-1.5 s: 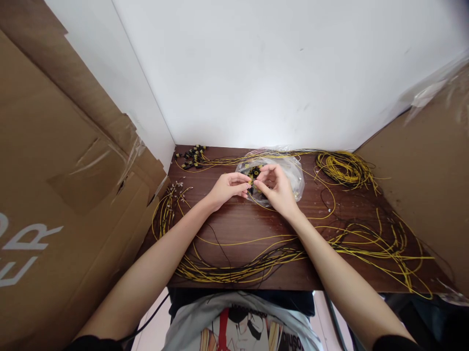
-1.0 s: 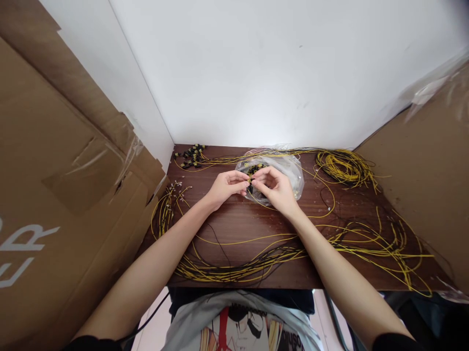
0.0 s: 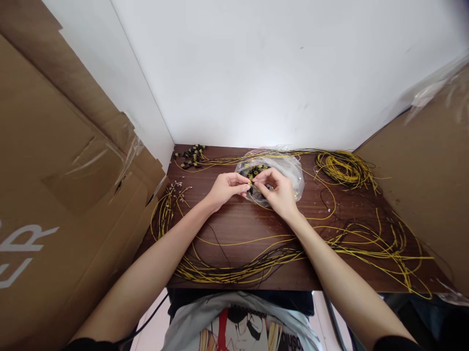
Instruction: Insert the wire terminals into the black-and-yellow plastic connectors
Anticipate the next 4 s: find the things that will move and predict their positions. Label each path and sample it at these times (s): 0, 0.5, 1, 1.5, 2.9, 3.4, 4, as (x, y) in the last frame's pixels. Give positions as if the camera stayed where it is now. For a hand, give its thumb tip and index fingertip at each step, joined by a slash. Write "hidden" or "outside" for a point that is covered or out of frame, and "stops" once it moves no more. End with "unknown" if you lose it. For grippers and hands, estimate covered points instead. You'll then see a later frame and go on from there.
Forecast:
black-and-yellow connector: (250, 183) (249, 185) (250, 184) (249, 181) (197, 152) (198, 157) (197, 156)
yellow wire with terminal: (334, 201) (335, 201) (336, 203) (337, 202) (295, 137) (264, 152) (252, 155)
left hand: (253, 188)/(251, 184) (253, 189)/(250, 185) (253, 190)/(256, 180) (254, 187)/(255, 178) (201, 152)/(199, 149) (199, 160)/(200, 152) (194, 159)/(199, 152)
right hand: (255, 182)/(257, 180) (254, 183)/(256, 182) (253, 182)/(259, 177) (272, 168)/(275, 175) (388, 124)/(390, 124) (320, 139)/(321, 140) (291, 155)/(290, 148)

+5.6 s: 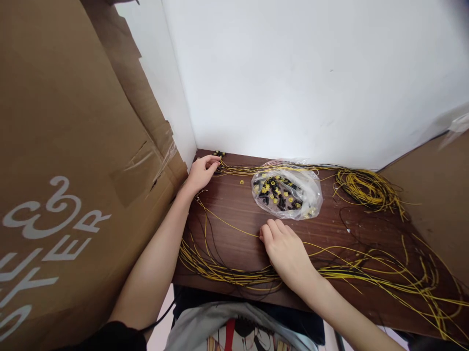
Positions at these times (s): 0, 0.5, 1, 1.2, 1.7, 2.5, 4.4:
yellow wire with terminal: (262, 237) (287, 213) (293, 211) (294, 217) (292, 219) (272, 232) (306, 217)
left hand: (218, 164)/(222, 160) (227, 177)/(230, 176) (222, 192)/(230, 191) (223, 188)/(225, 186) (218, 192)/(228, 189) (225, 186)/(233, 183) (222, 193)/(224, 192)
right hand: (265, 234)/(265, 240) (290, 216)/(290, 220) (298, 212)/(294, 214) (296, 217)/(294, 220) (294, 219)/(292, 224) (275, 232)/(275, 237) unknown

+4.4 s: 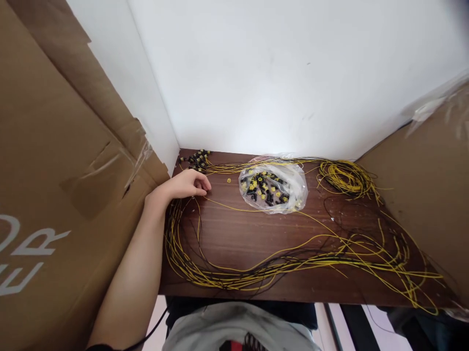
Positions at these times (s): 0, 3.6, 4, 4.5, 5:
yellow wire with terminal: (293, 211) (318, 159) (253, 190) (252, 204) (263, 186)
left hand: (208, 194)/(211, 192) (240, 177)/(239, 169) (243, 178)/(243, 172) (258, 196)/(256, 190) (246, 185)/(245, 177)

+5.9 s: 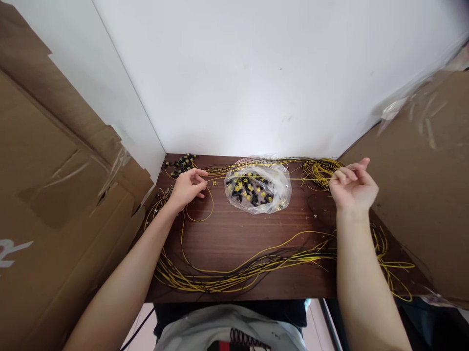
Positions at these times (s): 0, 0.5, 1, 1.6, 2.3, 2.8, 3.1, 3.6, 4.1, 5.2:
yellow wire with terminal: (278, 178) (283, 193) (292, 180) (283, 220) (280, 233) (278, 233) (277, 235) stops
left hand: (210, 184)/(209, 176) (220, 187)/(219, 181) (210, 177)/(208, 171) (220, 205)/(226, 195) (227, 194)/(227, 188) (226, 193)/(226, 183) (223, 186)/(222, 177) (231, 191)/(232, 187) (233, 191)/(236, 191) (246, 202)/(249, 203)
right hand: (356, 170)/(370, 160) (329, 157)/(335, 153) (327, 154)/(315, 156) (338, 166)/(339, 157) (277, 176)/(275, 181) (265, 186)/(265, 188) (261, 194)/(256, 194) (258, 197)/(251, 197) (254, 199)/(254, 200) (254, 194)/(256, 198)

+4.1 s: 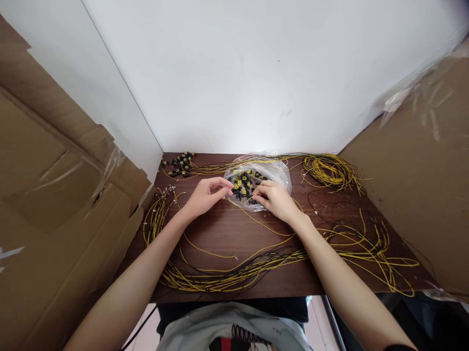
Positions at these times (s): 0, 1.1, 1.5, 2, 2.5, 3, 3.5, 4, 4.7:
black-and-yellow connector: hidden (240, 205) (246, 213) (240, 201) (236, 191) (239, 191) stops
left hand: (231, 190)/(235, 189) (245, 201)/(248, 201) (249, 210)/(255, 212) (242, 197)/(245, 195) (237, 189)/(236, 186) (238, 190)/(239, 188) (239, 190)/(241, 188) (242, 196)/(244, 189) (240, 195)/(242, 189)
right hand: (254, 196)/(253, 198) (253, 192)/(256, 196) (251, 197)/(253, 200) (244, 201)/(240, 200) (246, 193)/(246, 197) (251, 189)/(251, 194) stops

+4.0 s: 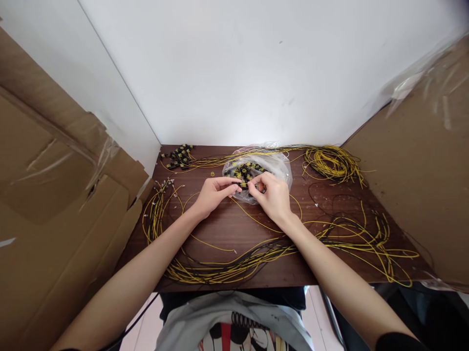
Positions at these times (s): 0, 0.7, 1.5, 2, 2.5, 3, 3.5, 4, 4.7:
left hand: (241, 188)/(243, 182) (239, 188)/(241, 181) (239, 188)/(242, 183) (239, 189)/(241, 182) (240, 191)/(244, 186) (239, 189)/(242, 185) (241, 190)/(244, 185) (218, 173)/(234, 189) (235, 187)/(244, 176)
right hand: (252, 184)/(252, 188) (250, 185)/(251, 189) (241, 190)/(241, 192) (245, 187)/(247, 196) (245, 189)/(250, 198) (243, 186)/(246, 193) (243, 187)/(245, 194) (247, 184)/(248, 191) (243, 190)/(242, 193)

